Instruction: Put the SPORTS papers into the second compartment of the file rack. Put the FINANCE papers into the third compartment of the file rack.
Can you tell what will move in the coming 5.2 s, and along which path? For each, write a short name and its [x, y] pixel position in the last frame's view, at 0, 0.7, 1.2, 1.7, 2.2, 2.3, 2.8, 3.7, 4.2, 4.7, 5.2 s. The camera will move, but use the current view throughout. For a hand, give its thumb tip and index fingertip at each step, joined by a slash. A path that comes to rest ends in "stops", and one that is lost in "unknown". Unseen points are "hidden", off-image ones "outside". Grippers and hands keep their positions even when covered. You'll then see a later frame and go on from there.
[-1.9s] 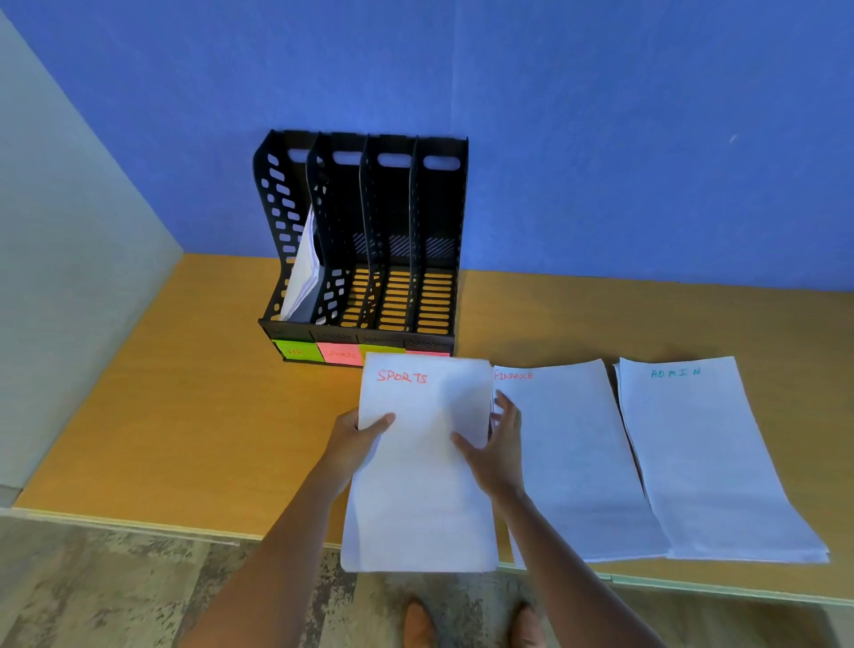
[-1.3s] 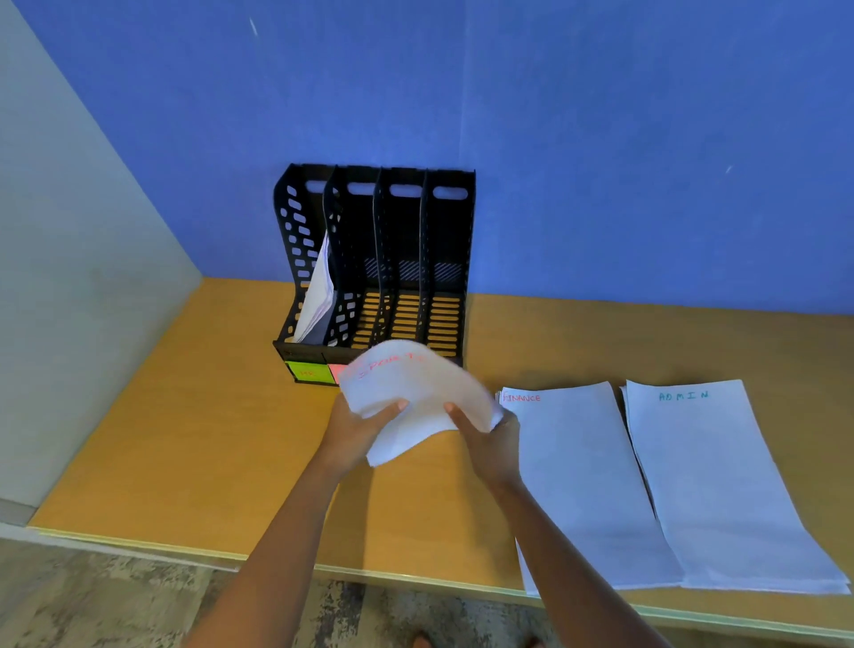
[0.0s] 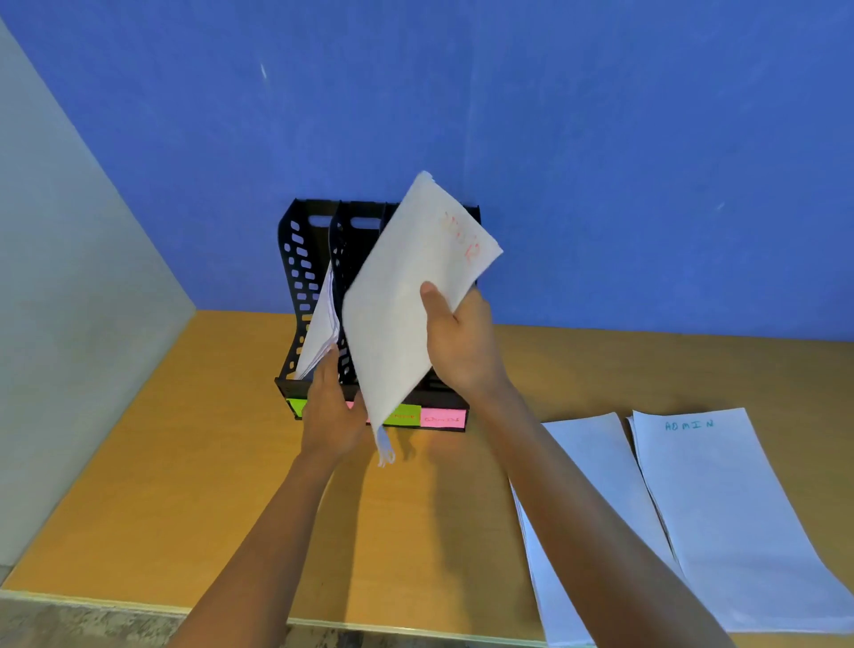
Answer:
white papers labeled SPORTS: [407, 301] [363, 251] [366, 298] [359, 323] stops
white papers labeled FINANCE: [600, 505] [600, 505] [600, 505] [600, 505] [600, 505] [592, 518] [581, 509] [546, 418] [579, 371] [523, 317] [427, 296]
left hand: [374, 390]/[341, 343] [333, 378]/[321, 334] [324, 393]/[320, 344] [398, 425]/[406, 404] [521, 484]/[505, 479] [535, 485]/[523, 482] [547, 485]/[543, 482] [525, 432]/[518, 427] [540, 418]/[545, 389] [422, 384]/[396, 352] [379, 385]/[362, 349]
right hand: [429, 285]/[425, 275] [374, 248]/[380, 209] [353, 320]/[367, 295] [432, 344]/[438, 336] [569, 483]/[576, 466] [569, 487]/[575, 468] [581, 479]/[606, 453] [573, 419]/[587, 412] [553, 363]/[555, 383] [541, 294]/[529, 310] [448, 262]/[449, 242]

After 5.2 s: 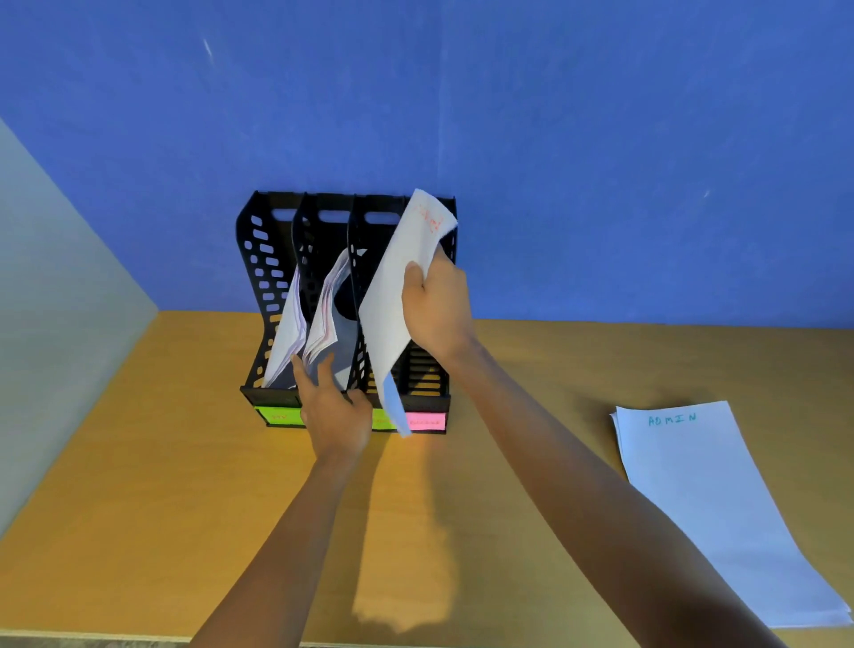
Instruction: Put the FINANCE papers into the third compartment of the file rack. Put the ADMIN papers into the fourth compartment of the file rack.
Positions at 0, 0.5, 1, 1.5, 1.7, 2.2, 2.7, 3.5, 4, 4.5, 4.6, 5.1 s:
white papers labeled FINANCE: [398, 301] [375, 286] [361, 270] [382, 261] [382, 274] [381, 321] [381, 330] stops
white papers labeled ADMIN: [719, 509] [719, 509] [719, 509] [719, 509] [719, 509] [719, 509] [719, 509] [700, 512] [665, 468] [638, 402] [633, 404] [598, 376]
left hand: [351, 393]/[333, 354] [341, 390]/[303, 351] [342, 398]/[301, 351] [346, 397]/[298, 350] [347, 399]/[299, 351] [357, 412]/[319, 359] [489, 440]/[474, 390] [655, 497]/[629, 473] [634, 448]/[627, 442] [610, 414]/[586, 404] [603, 419]/[584, 415] [547, 406]/[553, 403]
right hand: [420, 263]/[421, 240] [384, 246]/[393, 206] [375, 229]/[390, 194] [385, 242]/[398, 221] [383, 274]/[392, 258] [354, 350]/[381, 332] [568, 382]/[571, 376] [724, 483]/[758, 485] [685, 442]/[691, 451] [653, 416]/[657, 414] [649, 415]/[650, 413] [562, 351]/[591, 388]

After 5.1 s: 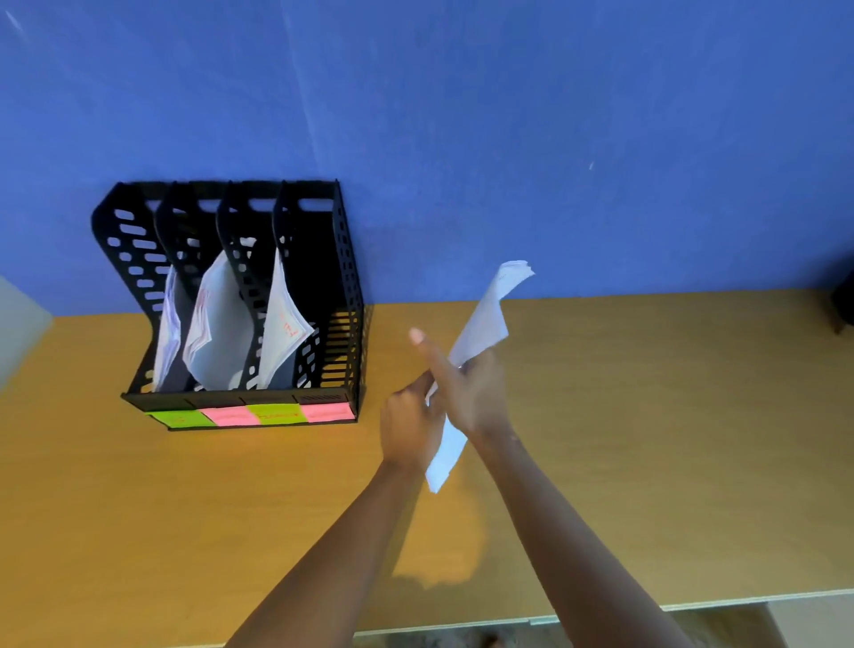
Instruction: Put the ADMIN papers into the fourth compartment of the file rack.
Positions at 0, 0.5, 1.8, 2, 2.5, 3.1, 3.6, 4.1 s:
white papers labeled ADMIN: [471, 355] [378, 338] [283, 278] [283, 288] [269, 279] [281, 230] [293, 296] [314, 304]
left hand: [434, 388]/[442, 384] [334, 388]/[322, 361] [291, 417]/[264, 355] [292, 416]/[268, 353] [296, 418]/[270, 355] [297, 414]/[269, 355] [300, 415]/[279, 356] [301, 421]/[274, 366]
right hand: [425, 334]/[459, 368] [430, 312]/[433, 336] [320, 226]/[322, 197] [332, 232]/[327, 208] [319, 221]/[319, 197] [326, 212]/[332, 180] [310, 310]/[322, 272] [375, 308]/[385, 300]

